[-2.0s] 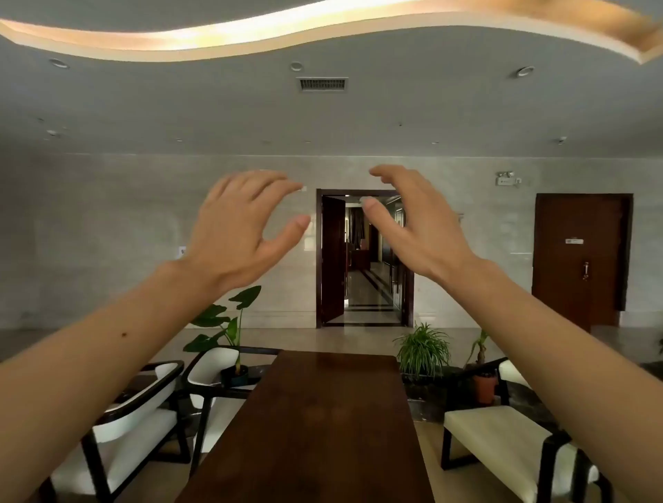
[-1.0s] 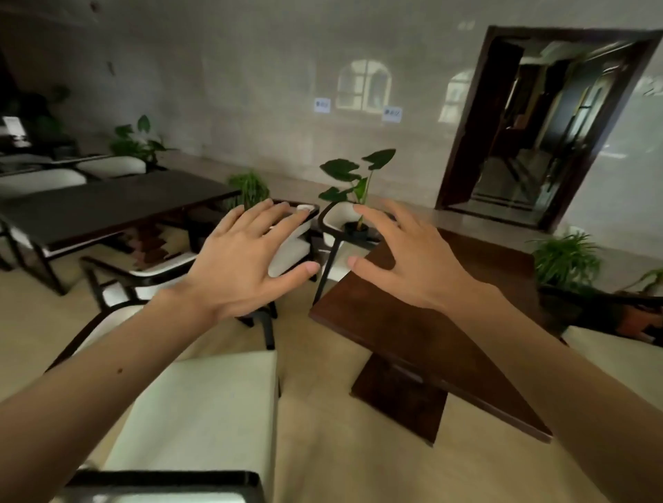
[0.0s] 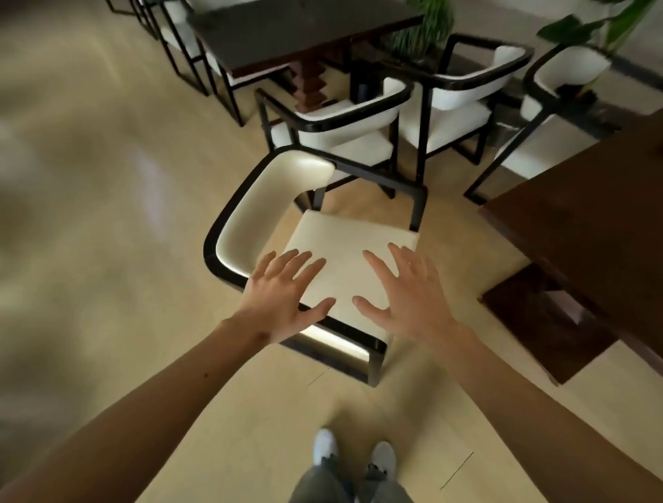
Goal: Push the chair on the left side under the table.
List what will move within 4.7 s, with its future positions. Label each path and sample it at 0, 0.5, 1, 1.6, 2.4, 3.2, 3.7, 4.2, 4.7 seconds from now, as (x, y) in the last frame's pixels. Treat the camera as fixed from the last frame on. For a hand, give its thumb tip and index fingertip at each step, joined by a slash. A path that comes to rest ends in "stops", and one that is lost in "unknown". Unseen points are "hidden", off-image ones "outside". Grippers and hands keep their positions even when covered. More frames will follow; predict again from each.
cream padded armchair with black frame: (326, 259) (326, 259) (326, 259) (326, 265) (330, 260) (325, 279) (325, 289) (334, 283) (342, 276)
left hand: (331, 298)/(322, 258) (265, 295)/(269, 272) (267, 283)/(272, 273) (267, 283)/(255, 286) (265, 289)/(260, 288) (228, 301)/(238, 290) (225, 302)/(235, 294) (238, 288)/(247, 281) (252, 274)/(260, 268)
right hand: (356, 297)/(369, 252) (292, 303)/(314, 271) (292, 296)/(311, 282) (294, 297)/(310, 309) (291, 299)/(309, 311) (267, 326)/(277, 333) (262, 331)/(275, 336) (273, 319)/(284, 325) (285, 305)/(296, 312)

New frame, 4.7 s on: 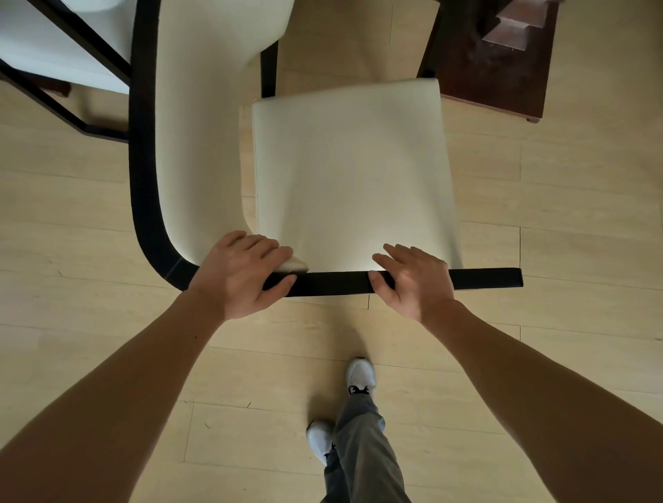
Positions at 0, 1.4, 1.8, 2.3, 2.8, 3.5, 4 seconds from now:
cream padded armchair with black frame: (329, 174) (329, 67) (326, 43) outside outside outside outside
left hand: (289, 270)/(280, 253) (283, 149)/(275, 142) (278, 121)/(271, 116) (266, 66)/(262, 69) (257, 24)/(256, 28) outside outside
right hand: (376, 264)/(384, 258) (363, 148)/(376, 164) (358, 123)/(369, 141) (345, 76)/(353, 96) (335, 36)/(343, 55) outside/(348, 11) outside

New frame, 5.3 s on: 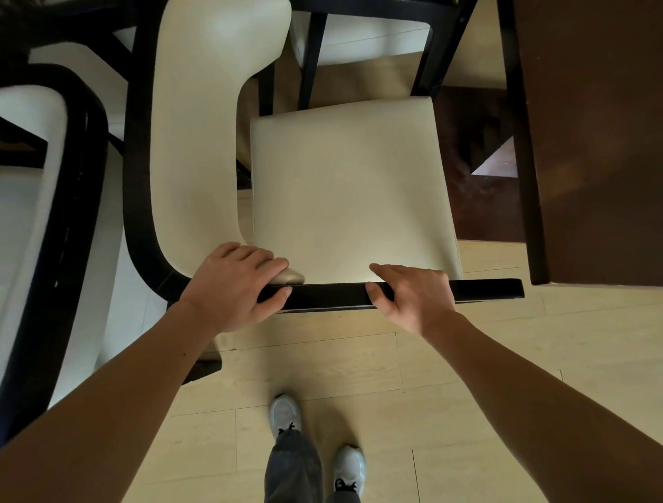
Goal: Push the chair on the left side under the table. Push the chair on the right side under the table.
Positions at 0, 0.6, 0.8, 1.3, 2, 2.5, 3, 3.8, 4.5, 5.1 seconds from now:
cream padded armchair with black frame: (324, 189) (335, 170) (340, 159) (346, 129) (349, 106) (347, 106) (343, 100) (335, 82) stops
left hand: (284, 287)/(275, 269) (293, 260)/(284, 244) (296, 244)/(287, 229) (304, 205)/(294, 195) (307, 175)/(296, 168) (305, 176)/(294, 167) (304, 177)/(292, 171) (311, 168)/(304, 153) outside outside
right hand: (373, 274)/(375, 264) (377, 253)/(383, 250) (380, 239)/(389, 241) (385, 202)/(392, 210) (385, 177)/(392, 182) (386, 175)/(392, 179) (384, 181)/(393, 186) (387, 177)/(403, 166) outside unknown

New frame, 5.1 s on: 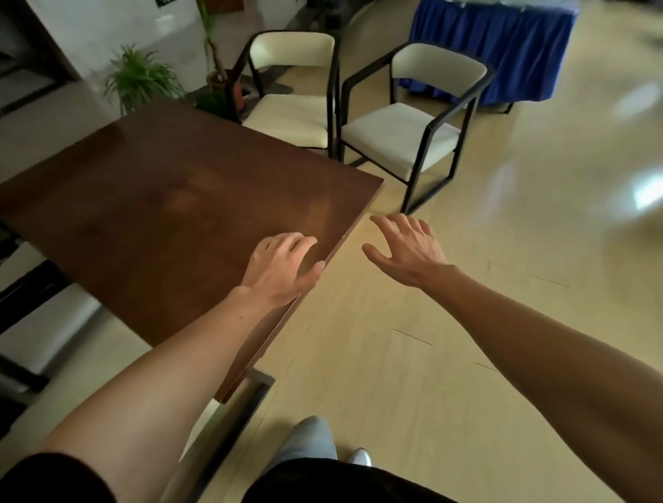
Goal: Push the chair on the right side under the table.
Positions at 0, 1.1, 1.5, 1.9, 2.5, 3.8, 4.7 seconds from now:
left hand: (321, 257)/(311, 241) (437, 114)/(426, 112) (480, 74)/(466, 76) (496, 63)/(486, 64) (522, 41)/(514, 43) (510, 12)/(500, 13) (484, 6)/(473, 9)
right hand: (369, 242)/(377, 217) (462, 116)/(470, 105) (506, 82)/(511, 73) (517, 66)/(521, 60) (543, 38)/(547, 37) (527, 5)/(521, 4) outside

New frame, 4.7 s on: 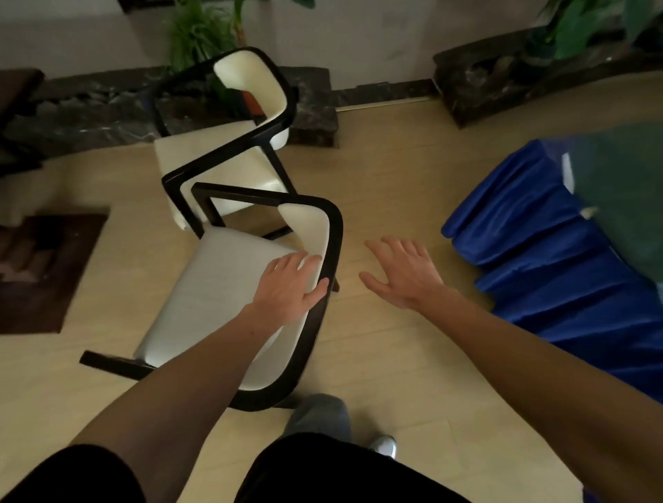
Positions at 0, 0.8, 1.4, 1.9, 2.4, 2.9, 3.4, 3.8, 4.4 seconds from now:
grey-white padded armchair with black frame: (223, 290) (223, 290) (223, 290) (236, 306) (234, 309) (237, 310) (250, 317) (252, 322) (233, 323)
left hand: (320, 283)/(312, 264) (298, 245)/(282, 240) (306, 271)/(288, 286) (303, 292)/(292, 312) (298, 292)/(291, 310) (306, 294)/(301, 313) (332, 283)/(326, 303) (334, 284)/(329, 302) (306, 285)/(301, 303)
right hand: (360, 274)/(367, 245) (324, 230)/(316, 216) (312, 250)/(291, 246) (309, 267)/(299, 269) (305, 266)/(299, 269) (312, 267)/(304, 269) (329, 259)/(319, 263) (332, 259)/(322, 264) (305, 261)/(296, 266)

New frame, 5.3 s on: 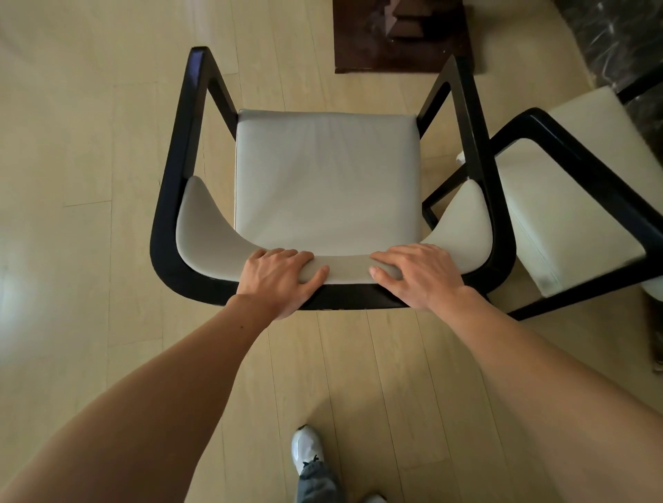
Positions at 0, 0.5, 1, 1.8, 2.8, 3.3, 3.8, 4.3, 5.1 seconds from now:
grey-white padded armchair with black frame: (328, 189) (322, 149) (329, 120) (341, 44) outside outside outside outside outside
left hand: (324, 263)/(311, 260) (320, 220)/(308, 225) (321, 189)/(309, 195) (333, 99)/(319, 116) (337, 7)/(324, 34) outside/(325, 19) stops
right hand: (372, 263)/(374, 253) (367, 223)/(370, 220) (365, 191)/(369, 194) (374, 107)/(375, 119) (374, 12)/(375, 34) outside/(377, 15) stops

